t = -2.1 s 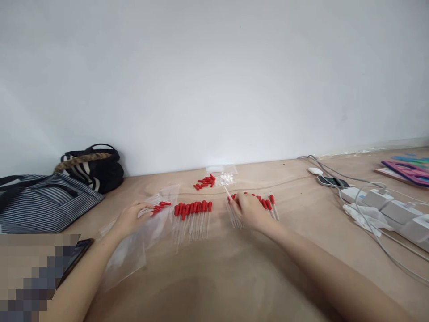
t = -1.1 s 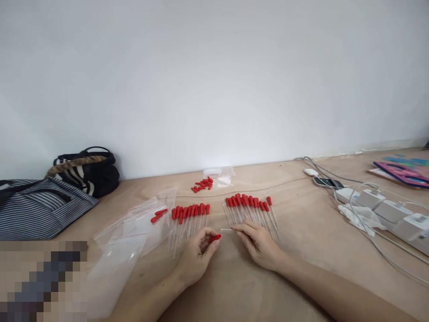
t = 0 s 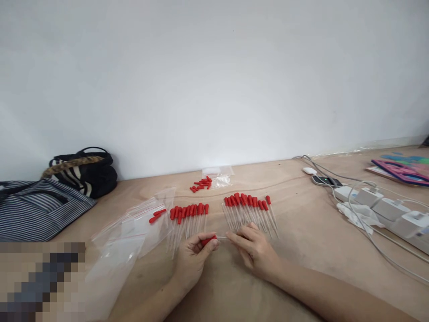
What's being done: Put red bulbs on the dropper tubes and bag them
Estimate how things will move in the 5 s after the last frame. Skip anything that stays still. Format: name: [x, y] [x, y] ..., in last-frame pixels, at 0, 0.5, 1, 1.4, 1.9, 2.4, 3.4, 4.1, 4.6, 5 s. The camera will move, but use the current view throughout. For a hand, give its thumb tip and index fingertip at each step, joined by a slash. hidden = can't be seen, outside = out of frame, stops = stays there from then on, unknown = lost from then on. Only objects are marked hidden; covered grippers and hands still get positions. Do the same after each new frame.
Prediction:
red rubber bulb: [208, 240] [211, 246] [211, 243] [213, 209] stops
clear dropper tube: [225, 238] [228, 242] [227, 240] [218, 217] [211, 225] stops
red rubber bulb: [155, 218] [155, 218] [155, 218] [155, 218] [148, 217] [206, 244] [206, 238] [206, 239] [204, 245] [209, 251]
clear dropper tube: hidden hidden hidden hidden hidden [218, 212] [224, 237] [224, 239] [222, 245] [226, 246]
left hand: [219, 243]/[216, 238] [222, 249]/[221, 242] [217, 247]/[218, 233] [155, 215]/[155, 217] [153, 215]/[150, 219] [209, 246]/[213, 245] [215, 241]/[212, 233] [214, 240]/[212, 236] [214, 245]/[212, 240] [217, 253]/[219, 250]
right hand: [239, 243]/[224, 237] [236, 244]/[223, 241] [233, 242]/[226, 241] [221, 220]/[218, 219] [221, 219]/[219, 217] [222, 218]/[222, 217] [235, 241]/[232, 245] [232, 245]/[224, 244] [230, 254]/[223, 255] [236, 248]/[225, 250]

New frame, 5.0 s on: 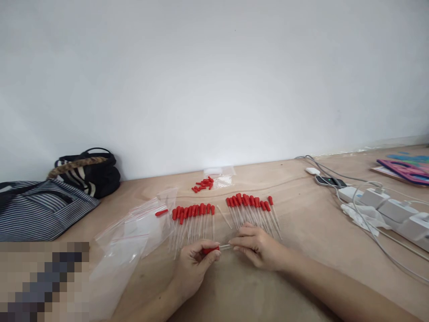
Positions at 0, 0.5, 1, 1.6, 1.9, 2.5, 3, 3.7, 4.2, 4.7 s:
red rubber bulb: [210, 250] [209, 249] [208, 246] [218, 207] [216, 206] [220, 208] stops
clear dropper tube: [228, 246] [227, 246] [226, 244] [221, 220] [217, 220] [219, 225] stops
red rubber bulb: [162, 213] [162, 213] [162, 213] [162, 213] [160, 212] [170, 207] [215, 240] [209, 239] [209, 243] [211, 250]
clear dropper tube: [225, 217] [225, 217] [225, 217] [225, 215] [225, 214] [225, 212] [240, 214] [227, 236] [227, 244] [229, 245]
left hand: [219, 252]/[221, 249] [219, 251]/[219, 246] [218, 249]/[215, 246] [167, 211]/[167, 209] [161, 214]/[161, 211] [174, 209]/[172, 209] [219, 245]/[222, 242] [218, 241]/[215, 235] [219, 245]/[217, 237] [221, 251]/[222, 247]
right hand: [237, 248]/[227, 250] [233, 247]/[227, 250] [232, 244]/[226, 247] [223, 221]/[220, 216] [219, 220]/[218, 213] [223, 214]/[226, 216] [238, 219]/[238, 224] [236, 241]/[230, 244] [235, 250]/[226, 251] [237, 245]/[228, 245]

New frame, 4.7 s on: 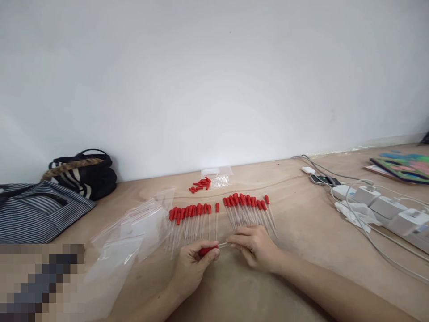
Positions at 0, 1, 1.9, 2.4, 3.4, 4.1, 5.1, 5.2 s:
red rubber bulb: [208, 250] [222, 205] [217, 210] stops
clear dropper tube: [226, 244] [224, 217] [216, 233] stops
clear zip bag: [111, 273] [111, 273] [103, 280] [100, 279] [198, 274] [197, 275] [202, 266] [202, 265]
left hand: [218, 251]/[219, 247] [174, 220]/[173, 221] [135, 255]/[129, 246] [106, 254]/[117, 247] [228, 288]/[224, 256] [228, 288]/[226, 251] [219, 271]/[218, 234] [220, 270]/[218, 234]
right hand: [234, 245]/[225, 245] [228, 218]/[225, 210] [246, 223]/[246, 224] [246, 224]/[244, 225] [235, 261]/[231, 260] [221, 262]/[226, 267] [266, 206]/[270, 197] [264, 208]/[268, 199]

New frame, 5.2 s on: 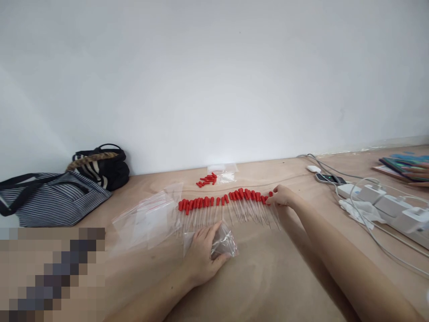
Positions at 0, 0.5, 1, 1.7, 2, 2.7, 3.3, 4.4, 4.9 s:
clear zip bag: [212, 243] [212, 245] [213, 246] [213, 246] [213, 247] [216, 248] [218, 248] stops
bunch of red-bulb droppers: [269, 201] [268, 199] [259, 200] [236, 234] [237, 239] [229, 246] stops
bunch of red-bulb droppers: hidden hidden hidden [263, 204] [263, 204] [263, 204] [265, 203] [254, 213] [255, 216]
left hand: [225, 256]/[224, 224] [227, 259]/[223, 224] [230, 263]/[224, 224] [229, 263]/[225, 225] [228, 263]/[225, 226] [231, 265]/[225, 224] [225, 269]/[225, 237] stops
right hand: [268, 203]/[272, 195] [268, 206]/[270, 201] [257, 204]/[257, 202] [242, 220]/[243, 227] [245, 246]/[236, 229] [238, 250]/[239, 245] [263, 206]/[269, 195] [251, 215]/[252, 206] [249, 221]/[253, 207]

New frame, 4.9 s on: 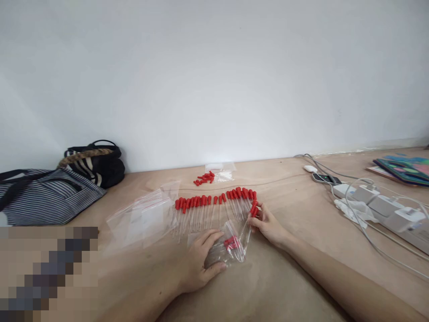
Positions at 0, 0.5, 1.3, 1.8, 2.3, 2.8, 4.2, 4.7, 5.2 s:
bunch of red-bulb droppers: [253, 215] [264, 222] [264, 217] [260, 218] [259, 216] [240, 232] [225, 237] stops
red-bulb dropper: hidden hidden hidden hidden hidden [256, 202] [254, 198] [249, 194] [253, 214]
right hand: [246, 220]/[251, 206] [260, 227]/[263, 223] [262, 221]/[263, 218] [259, 223]/[259, 219] [259, 221]/[258, 217] [233, 233]/[238, 228] [246, 203]/[253, 202] [246, 199]/[252, 199] [248, 223]/[250, 219]

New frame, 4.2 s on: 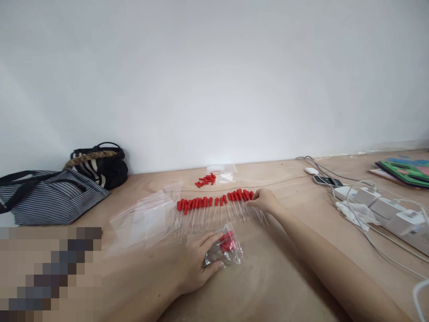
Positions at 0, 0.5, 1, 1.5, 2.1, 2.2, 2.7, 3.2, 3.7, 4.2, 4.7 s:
clear zip bag: [216, 249] [215, 250] [215, 249] [215, 249] [215, 249] [215, 249] [216, 250] [216, 251] [218, 259] [215, 261] [215, 263]
bunch of red-bulb droppers: [225, 246] [225, 247] [224, 246] [225, 246] [225, 247] [224, 247] [225, 249] [225, 249] [228, 259] stops
bunch of red-bulb droppers: [227, 238] [226, 239] [226, 239] [225, 239] [225, 240] [225, 240] [226, 242] [225, 243] [227, 249] stops
red-bulb dropper: [255, 199] [251, 195] [254, 216] [251, 228] [239, 247] [234, 252] [229, 257] [229, 258] [230, 270] stops
left hand: [220, 265]/[226, 236] [220, 264]/[225, 237] [219, 264]/[224, 236] [220, 264]/[225, 237] [219, 264]/[223, 237] [219, 263]/[224, 237] [220, 266]/[225, 238] [223, 267]/[227, 238] [218, 259]/[219, 232] [217, 249]/[220, 231] [225, 242]/[219, 245]
right hand: [247, 205]/[254, 204] [247, 200]/[253, 200] [250, 224]/[252, 220] [244, 232]/[249, 231] [242, 253]/[243, 247] [237, 257]/[238, 253] [231, 230]/[236, 238] [228, 242]/[224, 230] [233, 246]/[235, 239] [228, 242]/[230, 238] [232, 245]/[231, 243]

